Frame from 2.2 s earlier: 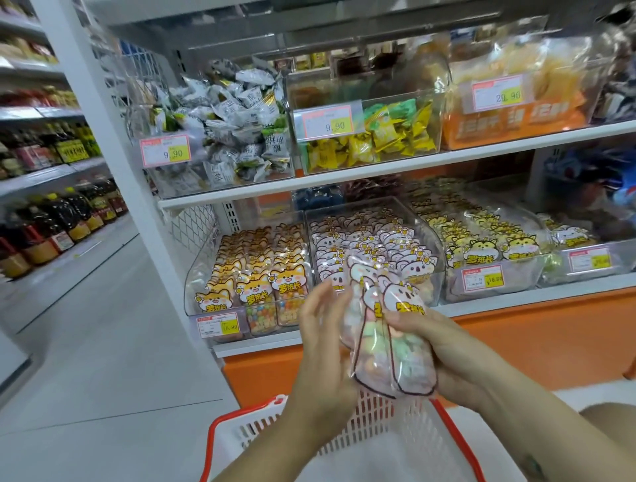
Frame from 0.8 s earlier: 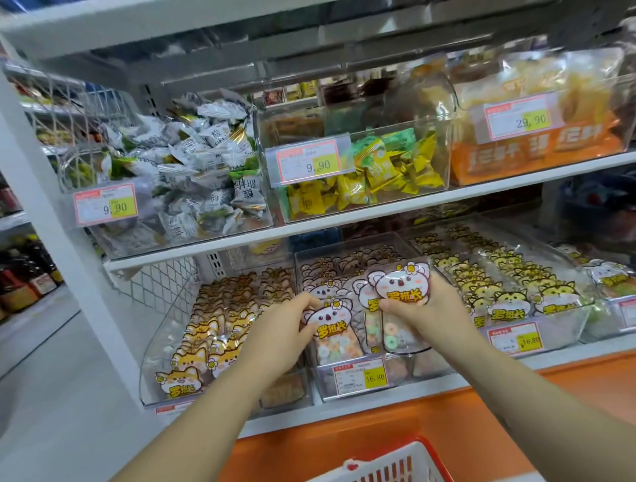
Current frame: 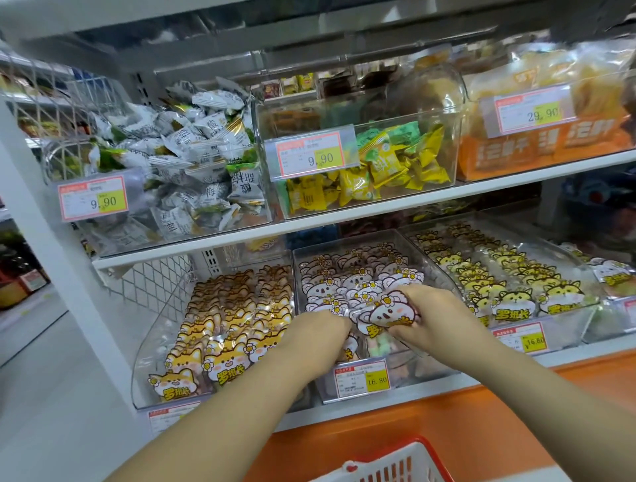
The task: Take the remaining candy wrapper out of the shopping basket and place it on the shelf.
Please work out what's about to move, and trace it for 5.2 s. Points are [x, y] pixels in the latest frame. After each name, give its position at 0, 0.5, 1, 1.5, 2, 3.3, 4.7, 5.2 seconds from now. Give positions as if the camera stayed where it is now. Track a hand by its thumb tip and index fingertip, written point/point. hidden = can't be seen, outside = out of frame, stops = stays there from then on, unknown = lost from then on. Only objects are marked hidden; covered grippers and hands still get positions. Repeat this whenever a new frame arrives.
koala candy packet: [375, 333] [378, 332] [400, 330] [396, 340] [391, 334] [316, 318] [349, 340] [389, 289]
koala candy packet: [399, 322] [408, 327] [452, 314] [454, 317] [447, 307] [429, 358] hidden [434, 341]
left hand: [332, 345]/[332, 337] [377, 331]/[375, 309] [395, 337]/[386, 317] [378, 338]/[378, 323] [389, 349]/[376, 319] [317, 320]/[309, 282] [354, 343]/[352, 316] [341, 350]/[335, 329]
right hand: [385, 330]/[378, 303] [400, 341]/[405, 328] [435, 320]/[448, 312] [437, 322]/[444, 311] [435, 306]/[439, 301] [381, 333]/[374, 319] [368, 347]/[354, 287] [384, 298]/[401, 270]

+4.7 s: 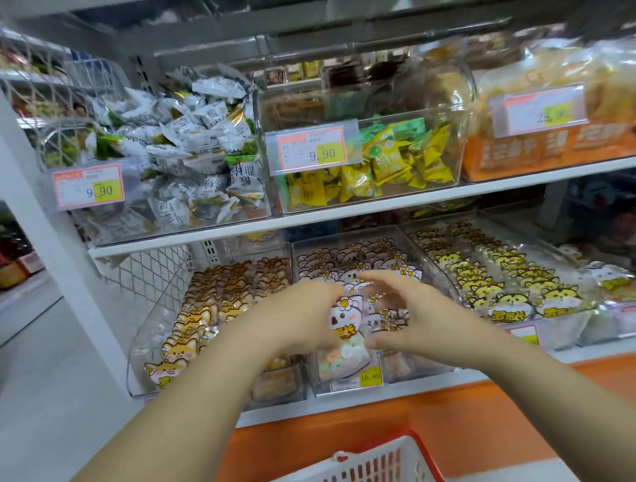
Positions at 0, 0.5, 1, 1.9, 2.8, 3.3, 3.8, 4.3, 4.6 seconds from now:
koala candy packet: [345, 338] [386, 288] [373, 298] [338, 334] [324, 351] [332, 352] [332, 352] hidden hidden
left hand: [350, 341]/[349, 314] [336, 346]/[331, 325] [339, 356]/[336, 300] [322, 319]/[325, 306] [332, 327]/[332, 307] [334, 343]/[338, 305] [314, 402]/[326, 371] [228, 371]/[241, 357] [233, 372]/[241, 345]
right hand: [363, 345]/[352, 285] [381, 296]/[399, 269] [369, 309]/[384, 280] [333, 343]/[353, 325] [333, 332]/[332, 329] [350, 352]/[353, 358] [340, 402]/[332, 400] [265, 354]/[253, 334] [278, 336]/[269, 340]

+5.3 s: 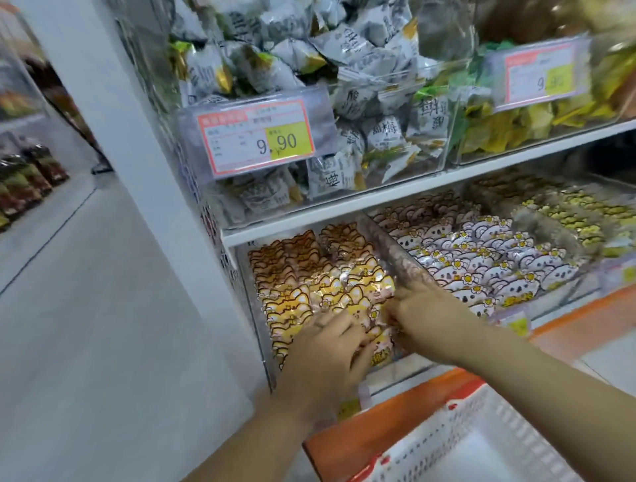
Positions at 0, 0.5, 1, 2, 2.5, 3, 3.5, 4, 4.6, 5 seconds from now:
left hand: [371, 343]/[360, 349] [375, 349]/[369, 342] [369, 351]/[368, 347] [312, 360]/[309, 339] [309, 366]/[308, 354] [377, 353]/[352, 315] [370, 336]/[352, 300] [370, 309]/[375, 299] [316, 315]/[316, 307] [315, 311]/[318, 309]
right hand: [397, 327]/[382, 311] [375, 383]/[373, 308] [371, 344]/[368, 304] [355, 354]/[345, 333] [358, 358]/[354, 348] [400, 333]/[375, 305] [397, 301]/[378, 298] [391, 294]/[390, 299] [349, 302]/[341, 286] [342, 308]/[345, 295]

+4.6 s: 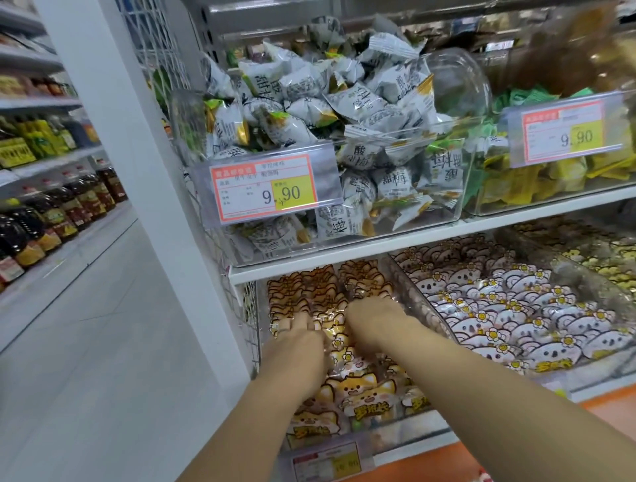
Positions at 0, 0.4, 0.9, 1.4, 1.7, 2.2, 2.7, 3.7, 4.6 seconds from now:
left hand: [327, 354]/[328, 345] [326, 349]/[330, 347] [348, 341]/[348, 345] [341, 349]/[341, 342] [335, 350]/[338, 353] [371, 346]/[358, 321] [375, 323]/[377, 307] [389, 294]/[367, 266] [372, 285]/[359, 282]
right hand: [363, 343]/[356, 325] [354, 350]/[359, 336] [368, 357]/[369, 352] [359, 330]/[356, 329] [339, 338]/[340, 348] [371, 335]/[365, 317] [384, 347]/[413, 347] [393, 339]/[400, 336] [405, 337]/[423, 358]

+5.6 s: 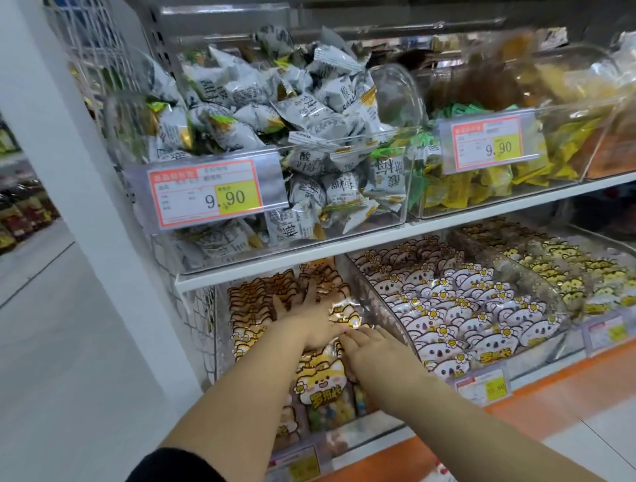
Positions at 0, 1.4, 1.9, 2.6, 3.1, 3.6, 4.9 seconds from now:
left hand: [348, 326]/[339, 293] [303, 268]/[306, 271] [329, 274]/[308, 273] [346, 318]/[340, 298] [288, 408]/[288, 384] [292, 410]/[285, 329] [327, 393]/[313, 334]
right hand: [363, 360]/[339, 318] [344, 373]/[350, 329] [348, 368]/[350, 332] [386, 363]/[373, 361] [321, 403]/[321, 392] [308, 370]/[298, 338] [341, 380]/[327, 354]

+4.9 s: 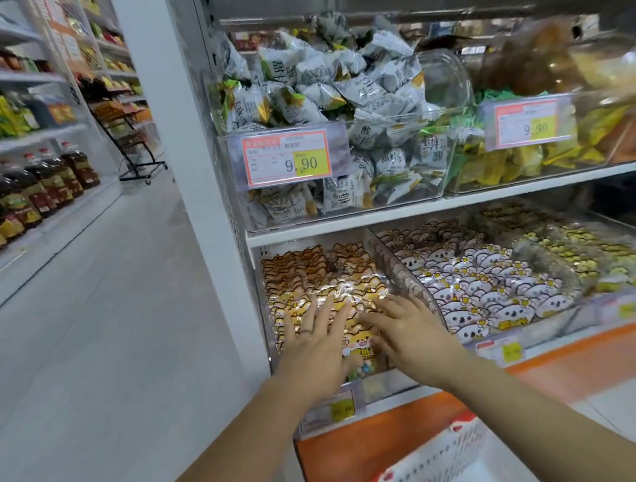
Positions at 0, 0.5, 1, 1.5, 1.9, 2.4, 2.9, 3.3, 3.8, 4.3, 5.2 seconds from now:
left hand: [358, 352]/[344, 300] [359, 346]/[351, 291] [362, 338]/[353, 333] [412, 321]/[411, 296] [451, 328]/[453, 312] [480, 296]/[428, 274] [474, 286]/[425, 290] [473, 283]/[427, 273] [468, 295]/[431, 292] [486, 285]/[458, 279] [483, 290]/[456, 283]
right hand: [371, 340]/[356, 319] [381, 347]/[374, 329] [373, 369]/[380, 328] [434, 311]/[423, 311] [475, 316]/[469, 330] [430, 268]/[420, 272] [423, 275]/[423, 279] [414, 276]/[399, 277] [432, 274]/[410, 274] [435, 244]/[426, 243] [434, 247]/[434, 238]

